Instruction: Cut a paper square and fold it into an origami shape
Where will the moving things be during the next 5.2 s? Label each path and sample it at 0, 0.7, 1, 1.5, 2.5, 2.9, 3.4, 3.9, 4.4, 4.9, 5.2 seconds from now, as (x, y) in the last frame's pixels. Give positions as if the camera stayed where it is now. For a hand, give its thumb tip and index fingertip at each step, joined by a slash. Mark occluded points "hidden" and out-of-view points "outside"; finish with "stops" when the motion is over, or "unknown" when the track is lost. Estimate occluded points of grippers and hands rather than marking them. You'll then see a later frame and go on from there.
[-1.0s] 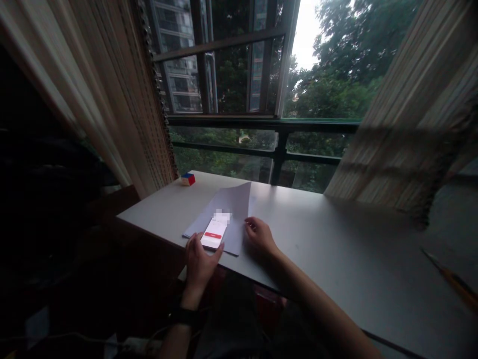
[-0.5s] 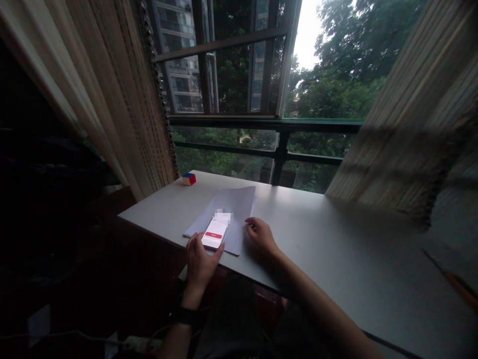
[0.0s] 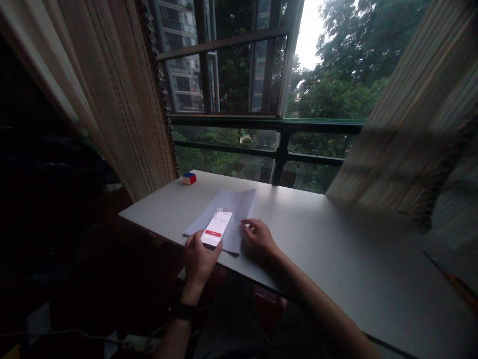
white paper sheet: (228, 215) (230, 219) (237, 216) (257, 216) (300, 217) (301, 223) (299, 229) (298, 230) (301, 222) (309, 224) (311, 223)
left hand: (219, 242)/(205, 231) (216, 240)/(202, 231) (216, 240)/(202, 231) (215, 239)/(203, 231) (275, 212)/(267, 206) (280, 217)/(275, 210) (279, 217)/(276, 214) (282, 217)/(279, 217) (283, 218)/(282, 219) (285, 224)/(290, 218) (285, 223)/(291, 219)
right hand: (244, 228)/(241, 223) (248, 223)/(244, 225) (256, 221)/(253, 221) (281, 221)/(280, 220) (331, 232)/(330, 221) (329, 224)/(328, 220) (330, 239)/(323, 230) (323, 238)/(320, 232) (326, 232)/(321, 223) (333, 233)/(325, 218) (333, 235)/(323, 222)

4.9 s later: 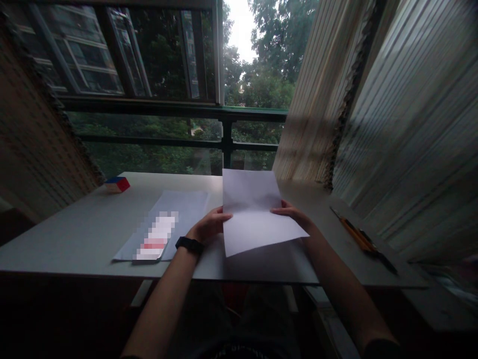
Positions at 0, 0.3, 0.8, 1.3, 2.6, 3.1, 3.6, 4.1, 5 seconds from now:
white paper sheet: (254, 210) (255, 209) (253, 205) (242, 213) (242, 232) (242, 235) (240, 235) (244, 236) (245, 237)
left hand: (232, 216)/(238, 209) (232, 215)/(238, 210) (215, 196)/(225, 197) (223, 203)/(221, 206) (228, 208)/(224, 204) stops
right hand: (273, 213)/(267, 201) (273, 215)/(266, 205) (279, 211)/(275, 205) (278, 227)/(269, 219) (245, 210)/(250, 202) (246, 211)/(250, 204) stops

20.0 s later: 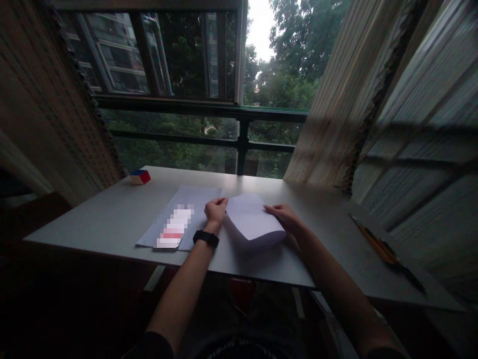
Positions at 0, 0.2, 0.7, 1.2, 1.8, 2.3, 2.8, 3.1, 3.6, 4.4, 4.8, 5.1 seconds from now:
white paper sheet: (252, 218) (252, 218) (251, 218) (251, 218) (251, 218) (251, 215) (250, 215) (250, 215) (249, 209) (242, 199) stops

